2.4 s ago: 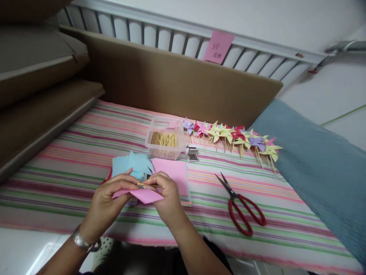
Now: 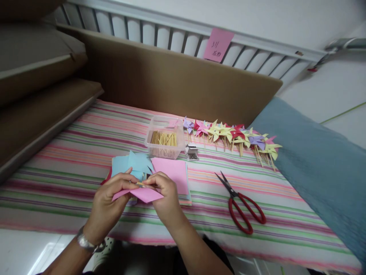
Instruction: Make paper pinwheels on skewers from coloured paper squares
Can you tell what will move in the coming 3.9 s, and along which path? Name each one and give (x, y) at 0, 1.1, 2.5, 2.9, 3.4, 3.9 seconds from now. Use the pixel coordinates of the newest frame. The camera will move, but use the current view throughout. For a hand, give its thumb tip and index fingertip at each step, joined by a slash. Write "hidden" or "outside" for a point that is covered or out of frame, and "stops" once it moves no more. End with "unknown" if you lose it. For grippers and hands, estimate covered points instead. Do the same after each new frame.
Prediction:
pink paper pinwheel: (140, 194) (140, 193) (129, 175) (140, 167) (142, 162) (141, 160)
wooden skewer: (143, 184) (141, 184) (147, 180) (155, 178) (150, 175) (148, 178)
right hand: (143, 187)/(141, 186) (141, 188)/(140, 187) (147, 182)/(145, 178) (155, 181)/(150, 181) (150, 177)/(151, 179) (148, 179)/(149, 180)

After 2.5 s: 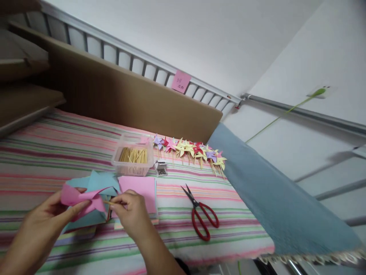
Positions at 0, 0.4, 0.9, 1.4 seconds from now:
pink paper pinwheel: (87, 200) (103, 189) (105, 183) (105, 181)
wooden skewer: (110, 203) (120, 200) (114, 197) (111, 200)
right hand: (110, 206)/(107, 201) (119, 203)/(113, 203) (114, 199)/(114, 202) (111, 202)/(112, 203)

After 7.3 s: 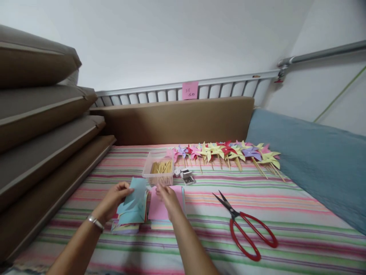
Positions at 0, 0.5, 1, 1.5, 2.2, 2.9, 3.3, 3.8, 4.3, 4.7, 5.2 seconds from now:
light blue paper square: (134, 196) (138, 214) (131, 243) outside (160, 241) (115, 262) outside outside outside hidden hidden
red-handled scissors: (235, 215) (235, 215) (235, 215) (234, 216) outside outside outside outside outside outside outside
left hand: (135, 187)/(128, 191) (127, 206)/(129, 210) (137, 242)/(139, 224) outside/(128, 249) (165, 246)/(161, 224) (118, 259)/(127, 232) outside outside outside unknown
right hand: (159, 183)/(155, 187) (149, 207)/(151, 206) (166, 232)/(164, 225) (246, 241)/(241, 227) outside unknown

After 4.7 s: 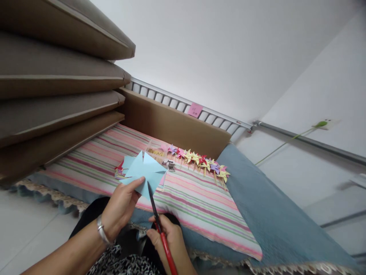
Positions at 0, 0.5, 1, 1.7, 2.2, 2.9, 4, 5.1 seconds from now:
light blue paper square: (144, 174) (143, 174) (144, 174) (143, 173) (142, 177) (139, 185) (140, 183) (143, 198)
red-handled scissors: (159, 227) (158, 226) (158, 225) (156, 225) (171, 233) (160, 236) (160, 233) (188, 222)
left hand: (146, 177)/(148, 175) (146, 176)/(147, 173) (146, 176)/(147, 173) (143, 175)/(145, 171) (145, 179)/(144, 174) (141, 187)/(139, 182) (142, 186)/(142, 181) (142, 199)/(145, 191)
right hand: (148, 230)/(148, 224) (147, 228)/(148, 221) (147, 227)/(148, 221) (149, 230)/(148, 221) (161, 239)/(159, 227) (153, 246)/(151, 242) (150, 242)/(151, 241) (177, 229)/(176, 212)

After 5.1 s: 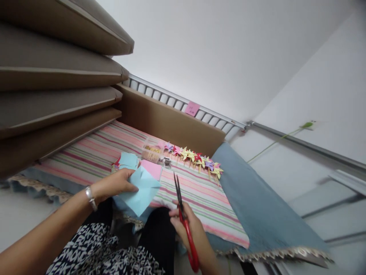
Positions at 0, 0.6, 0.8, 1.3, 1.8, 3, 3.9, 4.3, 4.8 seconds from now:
light blue paper square: (141, 190) (154, 189) (150, 190) (141, 185) (142, 186) (143, 183) (147, 202) (148, 192) (141, 184)
red-handled scissors: (182, 211) (177, 188) (175, 190) (160, 232) (160, 234) (160, 231) (171, 193) (171, 191) (165, 227)
left hand: (139, 190)/(142, 184) (145, 178)/(147, 182) (153, 190)/(154, 185) (143, 184)/(144, 181) (144, 186)/(145, 183) (146, 183)/(146, 181) (148, 194)/(152, 194) (151, 193)/(153, 187) (144, 185)/(145, 180)
right hand: (172, 218)/(171, 203) (165, 193)/(170, 182) (162, 193)/(167, 183) (151, 240)/(149, 230) (152, 245)/(149, 239) (154, 243)/(150, 235) (159, 200)/(162, 185) (160, 194)/(166, 184) (155, 235)/(155, 224)

